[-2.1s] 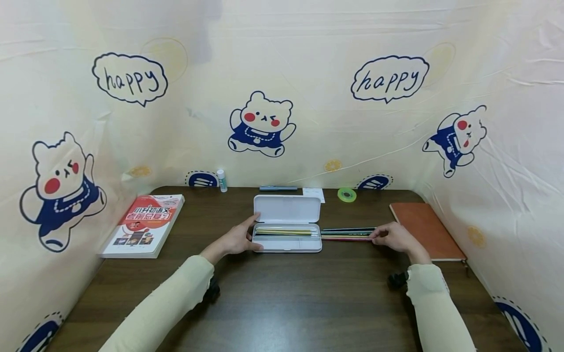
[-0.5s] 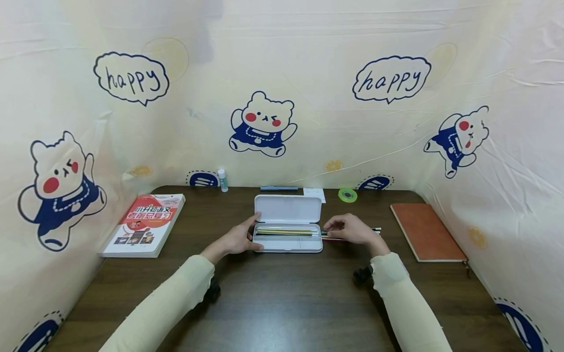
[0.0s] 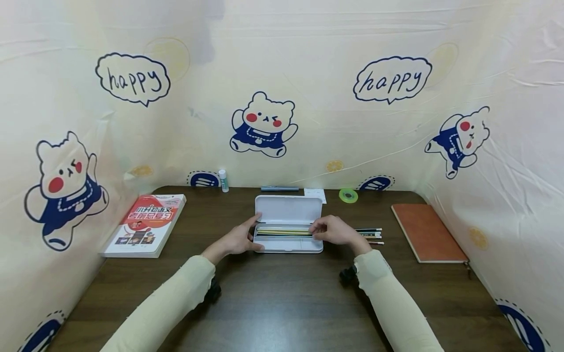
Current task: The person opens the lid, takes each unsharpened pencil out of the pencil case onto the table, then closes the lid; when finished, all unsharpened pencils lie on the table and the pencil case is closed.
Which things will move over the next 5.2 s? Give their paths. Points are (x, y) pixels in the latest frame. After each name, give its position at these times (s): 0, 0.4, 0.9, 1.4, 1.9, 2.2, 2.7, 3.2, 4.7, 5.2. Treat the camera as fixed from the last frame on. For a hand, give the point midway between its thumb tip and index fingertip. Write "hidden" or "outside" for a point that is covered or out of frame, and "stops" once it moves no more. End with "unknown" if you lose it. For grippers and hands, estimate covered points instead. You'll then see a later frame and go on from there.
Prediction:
dark green pencil: (287, 236) (287, 236) (287, 235) (289, 235) (304, 234) (319, 232) (343, 235) (352, 242) stops
right hand: (302, 236) (300, 238) (300, 238) (304, 235) (321, 233) (336, 234) (358, 238) (366, 244) (319, 229) (303, 235)

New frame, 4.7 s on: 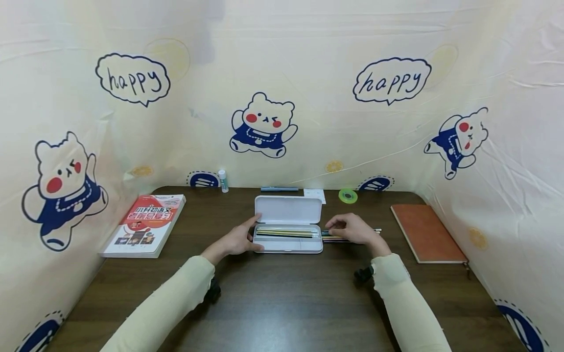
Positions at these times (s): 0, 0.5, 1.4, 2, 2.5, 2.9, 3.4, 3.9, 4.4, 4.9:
black pencil: (287, 232) (287, 232) (287, 233) (287, 232) (303, 230) (320, 230) (345, 236) (352, 244) stops
right hand: (319, 230) (303, 236) (300, 239) (302, 237) (317, 233) (337, 233) (360, 240) (368, 247) (366, 247) (356, 238)

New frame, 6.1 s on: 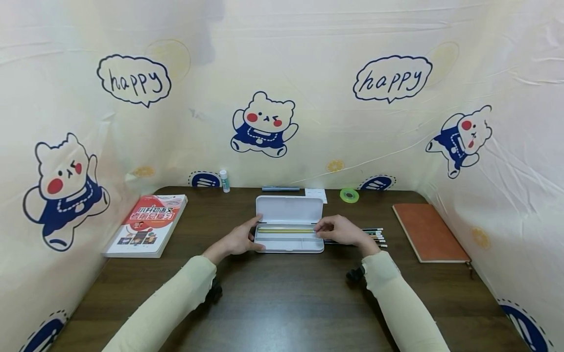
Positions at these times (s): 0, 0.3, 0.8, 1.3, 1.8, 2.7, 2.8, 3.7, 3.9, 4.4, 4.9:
blue pencil: (289, 233) (289, 233) (289, 233) (288, 233) (295, 233) (326, 234) (331, 235) (353, 244) stops
right hand: (307, 234) (303, 237) (301, 240) (303, 238) (308, 235) (343, 236) (347, 237) (369, 245) (370, 246) (368, 246) (348, 234)

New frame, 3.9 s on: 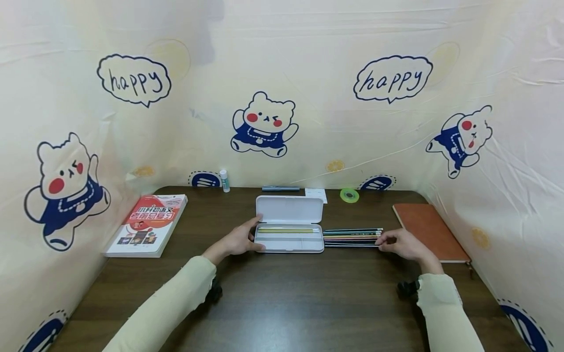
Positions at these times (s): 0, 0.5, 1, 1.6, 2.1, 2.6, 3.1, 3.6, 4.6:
yellow pencil: (288, 231) (288, 231) (288, 231) (288, 231) (288, 231) (288, 231) (289, 236) (289, 235) (322, 234)
right hand: (370, 246) (368, 246) (348, 234) (314, 230) (304, 234) (302, 239) (302, 239) (302, 238) (338, 235)

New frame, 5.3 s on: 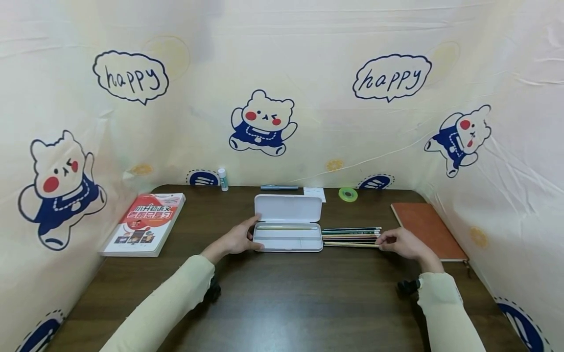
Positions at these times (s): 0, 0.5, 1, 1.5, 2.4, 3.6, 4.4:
right hand: (370, 246) (370, 248) (370, 249) (360, 241) (307, 228) (298, 238) (300, 235)

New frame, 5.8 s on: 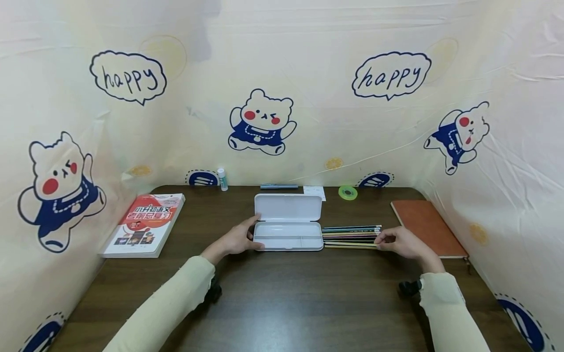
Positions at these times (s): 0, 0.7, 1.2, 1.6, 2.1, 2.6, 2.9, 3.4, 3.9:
right hand: (369, 246) (368, 250) (358, 234) (339, 221) (317, 211) (311, 208) (311, 209) (313, 214) (308, 230)

